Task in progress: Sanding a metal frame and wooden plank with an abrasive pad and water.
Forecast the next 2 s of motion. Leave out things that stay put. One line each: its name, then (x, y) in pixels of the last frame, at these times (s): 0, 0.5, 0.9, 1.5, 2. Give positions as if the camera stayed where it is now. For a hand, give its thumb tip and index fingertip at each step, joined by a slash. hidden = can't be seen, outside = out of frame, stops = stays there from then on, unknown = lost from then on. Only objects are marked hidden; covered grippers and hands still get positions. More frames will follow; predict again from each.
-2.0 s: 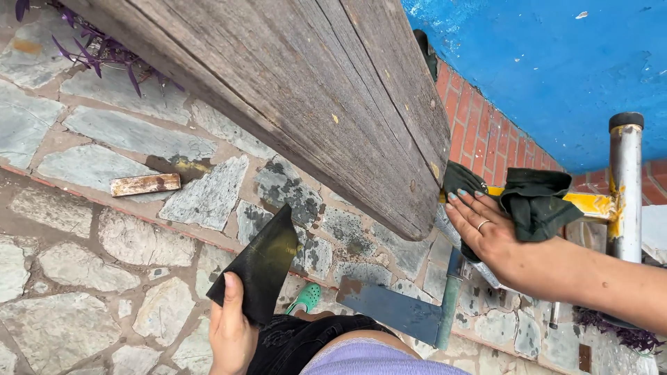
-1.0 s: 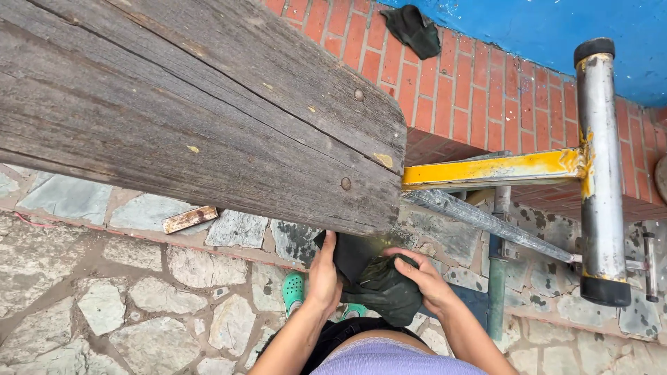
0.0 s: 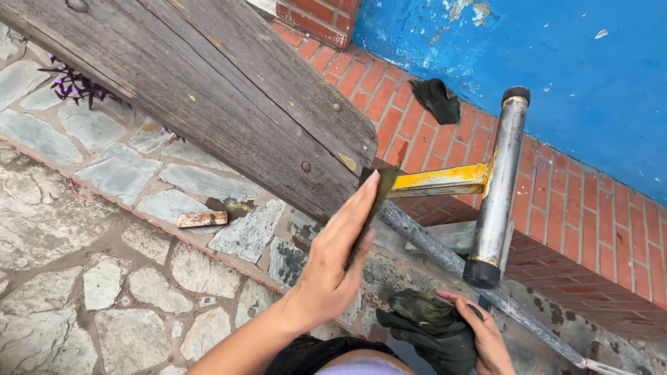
black sandpaper sheet: (379, 190) (405, 176) (409, 176) (387, 173) (382, 162)
dark green rag: (432, 329) (424, 334) (440, 333) (484, 352) (488, 373)
left hand: (374, 234)/(381, 188) (417, 204)/(412, 164) (418, 197)/(416, 160) (402, 176)/(391, 152) (391, 173)/(370, 164)
right hand: (455, 297)/(436, 291) (450, 309)/(435, 310) (467, 303)/(451, 304) (519, 329)/(505, 327) (532, 347)/(508, 342)

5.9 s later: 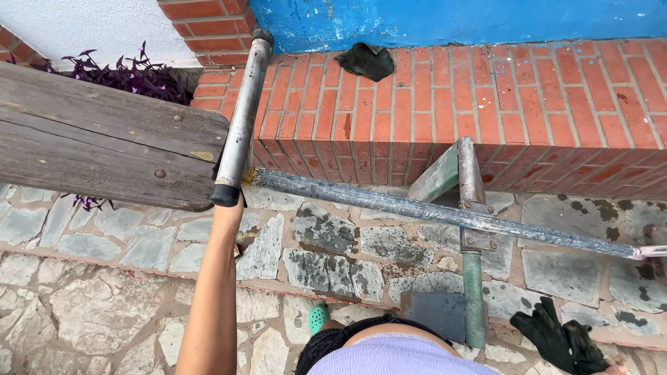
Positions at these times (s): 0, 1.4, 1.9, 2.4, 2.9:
black sandpaper sheet: (219, 167) (243, 162) (239, 167) (237, 161) (228, 178)
dark green rag: (561, 339) (482, 248) (477, 250) stops
left hand: (258, 160)/(262, 159) (245, 169)/(248, 153) (234, 170)/(240, 166) (226, 164)/(233, 165) (224, 180)/(233, 171)
right hand: (652, 347)/(621, 336) (491, 208)/(495, 210) (486, 212)/(489, 211) (478, 210)/(484, 210) (477, 205)/(483, 205)

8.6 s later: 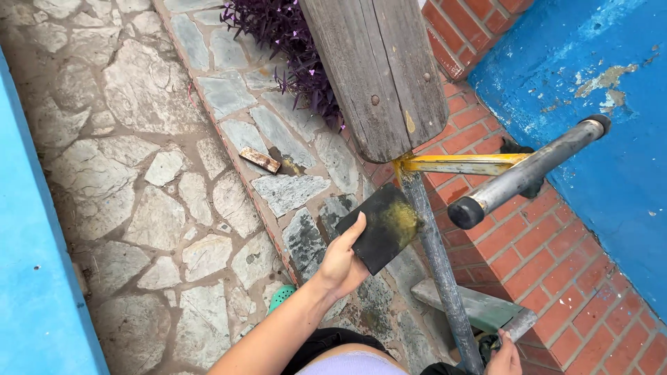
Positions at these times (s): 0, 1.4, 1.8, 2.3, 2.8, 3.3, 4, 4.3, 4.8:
black sandpaper sheet: (381, 227) (323, 207) (339, 181) (355, 200) (417, 179) (449, 213) (461, 212) (462, 209) (457, 218)
left hand: (365, 217)/(393, 216) (303, 197)/(312, 187) (319, 182)/(321, 203) (317, 189)/(356, 185) (319, 134)/(342, 140) (315, 82)/(328, 82) (266, 105)/(275, 63) (257, 133)/(259, 96) (258, 148)/(262, 109)

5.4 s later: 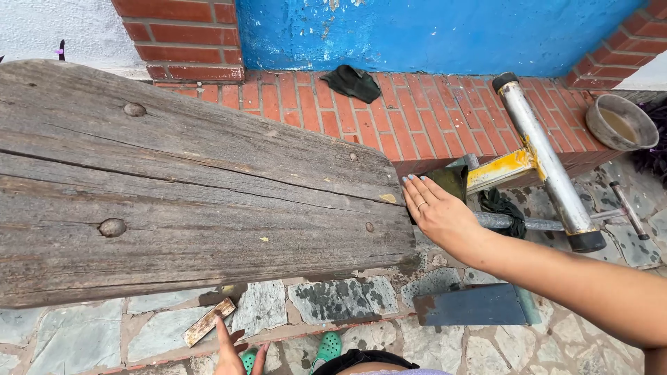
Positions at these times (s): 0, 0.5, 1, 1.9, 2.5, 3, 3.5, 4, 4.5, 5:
black sandpaper sheet: (440, 190) (436, 195) (429, 190) (446, 192) (469, 183) (455, 204) (439, 174) hidden hidden hidden
left hand: (266, 347)/(215, 319) (272, 356)/(220, 333) (277, 357)/(228, 332) (321, 327)/(262, 282) (337, 265)/(340, 291) (336, 250)/(346, 296) (334, 239)/(345, 280) (326, 232)/(331, 252) unknown
right hand: (425, 219)/(407, 194) (427, 232)/(406, 209) (417, 220)/(399, 202) (433, 222)/(412, 202) (444, 213)/(427, 186) (448, 229)/(423, 204) (427, 205)/(411, 180) unknown

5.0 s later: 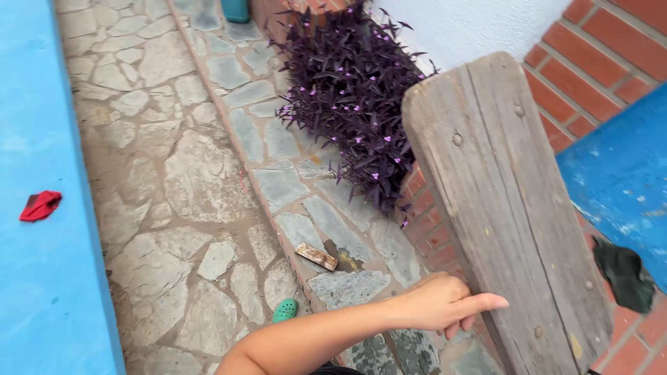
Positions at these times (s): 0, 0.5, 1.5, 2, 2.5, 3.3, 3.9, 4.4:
left hand: (503, 304)/(463, 337) (476, 313)/(438, 342) (362, 282)/(344, 290) unknown

